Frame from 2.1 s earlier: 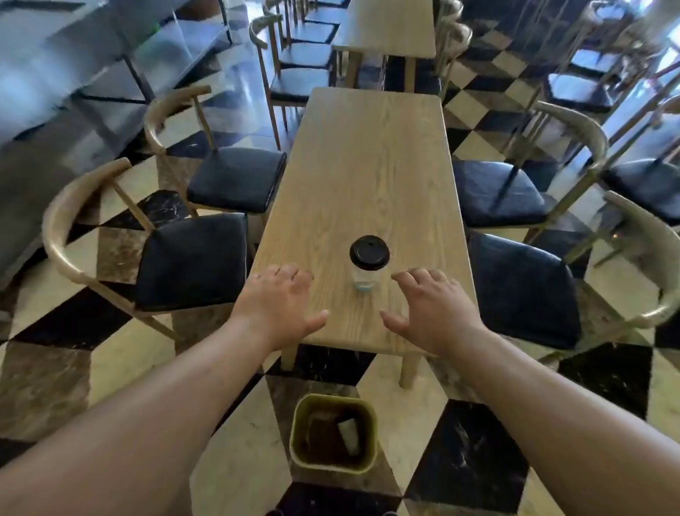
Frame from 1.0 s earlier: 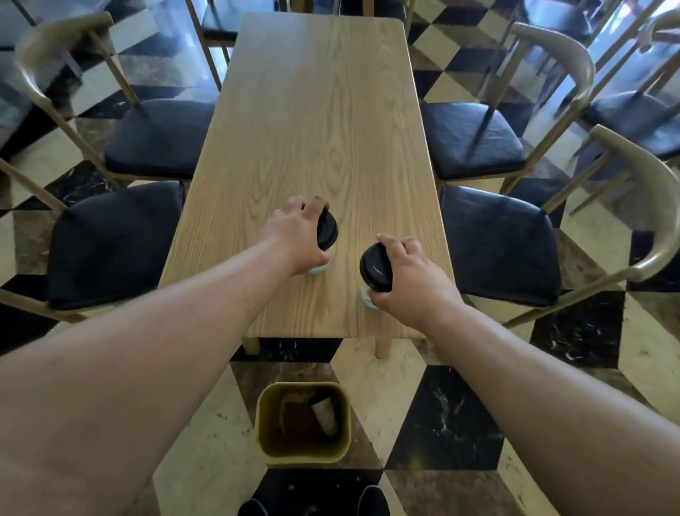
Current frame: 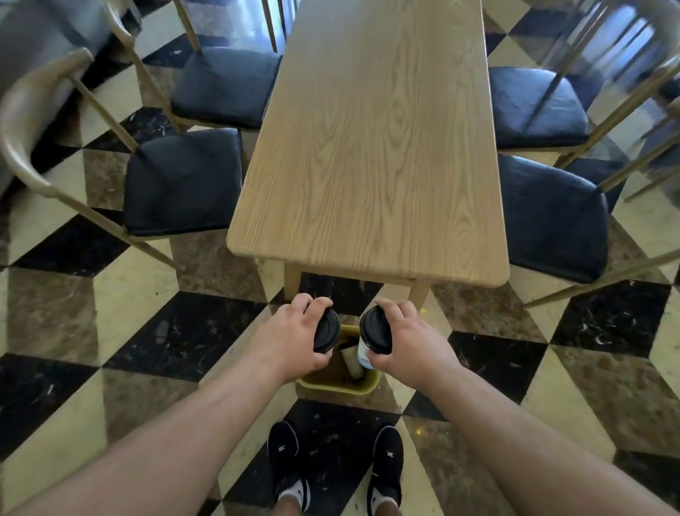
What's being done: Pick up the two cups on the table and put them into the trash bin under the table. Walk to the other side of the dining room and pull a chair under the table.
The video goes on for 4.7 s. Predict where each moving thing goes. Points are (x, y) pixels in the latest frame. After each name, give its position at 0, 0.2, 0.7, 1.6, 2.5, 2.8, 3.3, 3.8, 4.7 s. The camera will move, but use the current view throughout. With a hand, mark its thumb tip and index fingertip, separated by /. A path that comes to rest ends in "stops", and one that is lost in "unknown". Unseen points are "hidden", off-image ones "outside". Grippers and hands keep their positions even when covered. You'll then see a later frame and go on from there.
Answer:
left hand: (335, 347)/(327, 297) (329, 357)/(323, 306) (307, 341)/(297, 291) (25, 74)/outside unknown
right hand: (366, 350)/(380, 294) (358, 356)/(371, 302) (361, 338)/(383, 279) (129, 31)/outside outside unknown

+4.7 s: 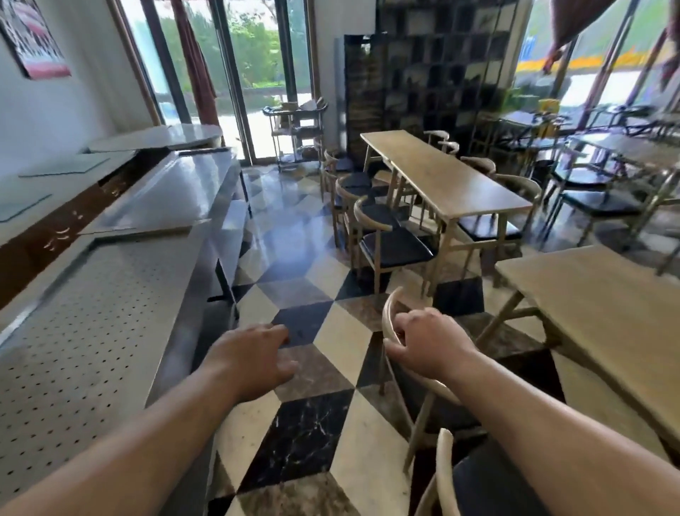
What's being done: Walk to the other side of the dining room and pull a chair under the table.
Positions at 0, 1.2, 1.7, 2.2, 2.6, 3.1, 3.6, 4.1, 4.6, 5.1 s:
wooden chair with black seat: (430, 396) (430, 396) (430, 396) (444, 378) (463, 373) (486, 370) (509, 365) (520, 363) stops
left hand: (297, 360)/(286, 343) (401, 263)/(409, 258) (390, 310)/(408, 306) (388, 318)/(393, 320) (410, 317)/(417, 318) (437, 315)/(444, 316) (462, 312)/(467, 311) (484, 307)/(487, 308) stops
right hand: (381, 336)/(395, 330) (456, 289)/(471, 293) (413, 343)/(431, 346) (403, 357)/(412, 364) (427, 351)/(439, 358) (458, 348)/(470, 357) (487, 346)/(501, 351) (511, 340)/(526, 346) (518, 339)/(529, 345) (519, 341)/(529, 345)

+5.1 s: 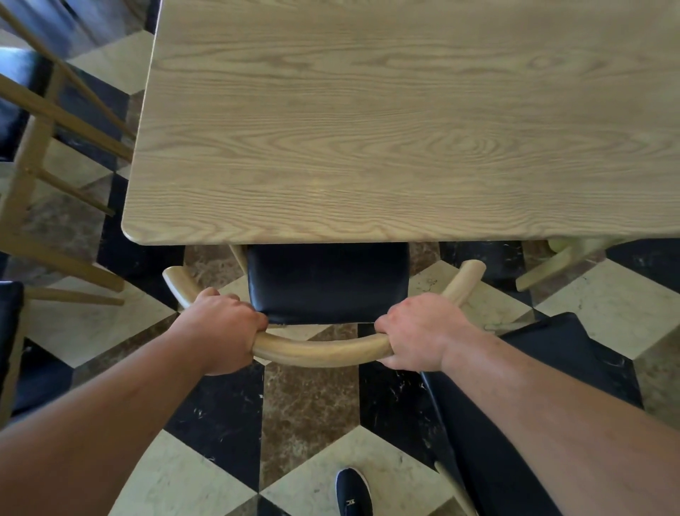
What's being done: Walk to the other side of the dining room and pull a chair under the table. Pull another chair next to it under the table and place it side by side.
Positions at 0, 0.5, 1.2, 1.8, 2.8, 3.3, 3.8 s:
wooden chair with black seat: (515, 426) (515, 426) (515, 426) (531, 427) (514, 372) (507, 323) (504, 285)
left hand: (246, 347)/(254, 340) (301, 448)/(288, 385) outside outside outside (560, 485)/(566, 468) (554, 391)/(557, 375)
right hand: (375, 354)/(393, 343) (413, 436)/(402, 382) outside outside outside outside outside

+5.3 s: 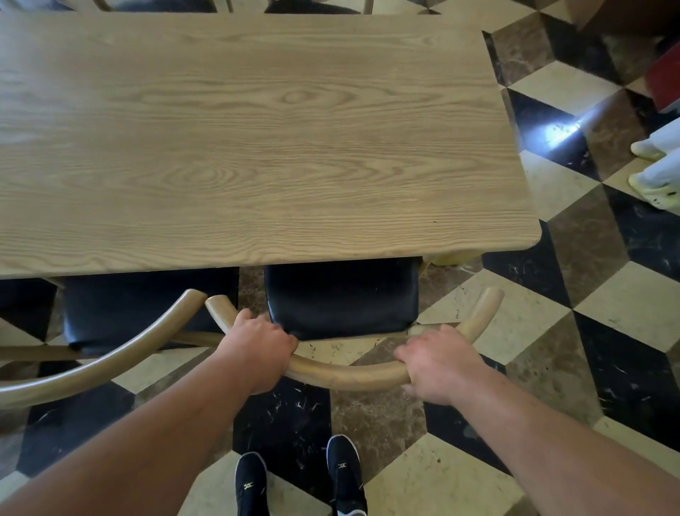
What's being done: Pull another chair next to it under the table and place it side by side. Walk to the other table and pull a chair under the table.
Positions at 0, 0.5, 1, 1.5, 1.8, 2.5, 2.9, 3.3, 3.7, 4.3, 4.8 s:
wooden chair with black seat: (147, 309) (147, 309) (126, 313) (127, 315) (127, 313) (126, 313) (177, 319) (177, 319) hidden hidden hidden
left hand: (271, 360)/(282, 352) (206, 335)/(221, 282) (180, 334)/(167, 323) (174, 348)/(161, 340) (170, 348)/(160, 339) (168, 362)/(156, 326) (176, 282)/(187, 183) outside outside outside outside
right hand: (397, 381)/(406, 366) (315, 392)/(321, 343) (233, 337)/(247, 317) (233, 336)/(247, 318) (235, 339)/(245, 320) (217, 351)/(240, 305) (242, 295)/(326, 225) unknown

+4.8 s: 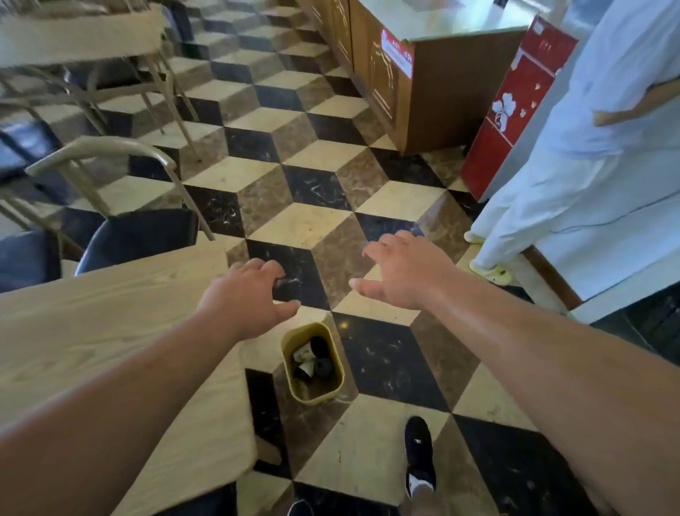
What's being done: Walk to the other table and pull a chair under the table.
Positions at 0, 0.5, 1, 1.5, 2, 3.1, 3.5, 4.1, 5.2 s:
wooden chair with black seat: (140, 238) (140, 238) (140, 238) (140, 238) (140, 238) (140, 238) (140, 238) (140, 238) (142, 253)
left hand: (303, 299)/(283, 265) (332, 157)/(296, 141) (286, 94)/(258, 87) (232, 23)/(208, 19) (164, 1)/(138, 1) (16, 41)/outside outside (51, 94)/(54, 111) (136, 153)/(135, 156)
right hand: (351, 277)/(368, 251) (377, 136)/(381, 126) (327, 79)/(328, 74) (265, 3)/(266, 1) outside (4, 9)/outside outside (2, 91)/outside (77, 159)/(76, 167)

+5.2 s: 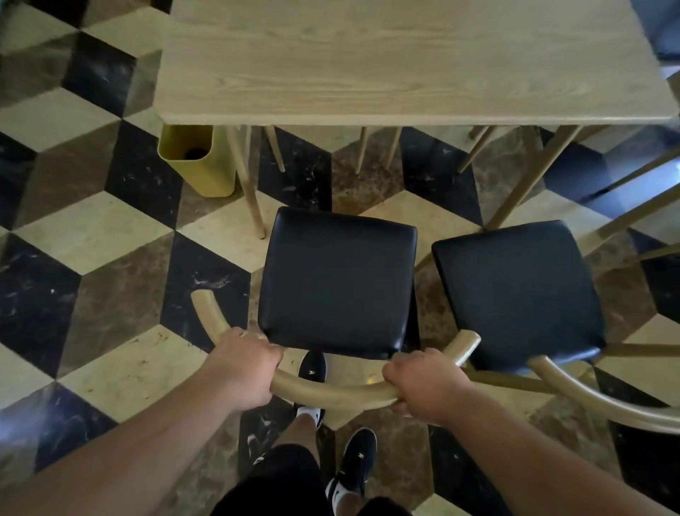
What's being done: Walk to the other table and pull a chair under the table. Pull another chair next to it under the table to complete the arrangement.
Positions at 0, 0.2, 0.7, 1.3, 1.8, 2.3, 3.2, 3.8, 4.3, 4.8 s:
wooden chair with black seat: (338, 284) (337, 264) (334, 224) (330, 203) (331, 211) (331, 211) (331, 184) stops
wooden chair with black seat: (518, 296) (518, 296) (518, 296) (518, 296) (518, 296) (518, 296) (518, 296) (506, 288) (490, 279) (469, 230)
left hand: (268, 388)/(269, 374) (271, 347)/(275, 333) (288, 269)/(288, 255) (280, 199)/(279, 189) (284, 199)/(290, 200) (285, 198)/(290, 199) (508, 258)/(500, 224) outside/(665, 385) (610, 394)/(580, 369) (530, 288)/(524, 278)
right hand: (392, 401)/(392, 381) (392, 352)/(395, 336) (394, 269)/(390, 254) (381, 203)/(382, 192) (399, 195)/(392, 195) (400, 196)/(393, 196) (533, 250)/(531, 218) outside (675, 391)/(664, 380) (621, 295)/(606, 285)

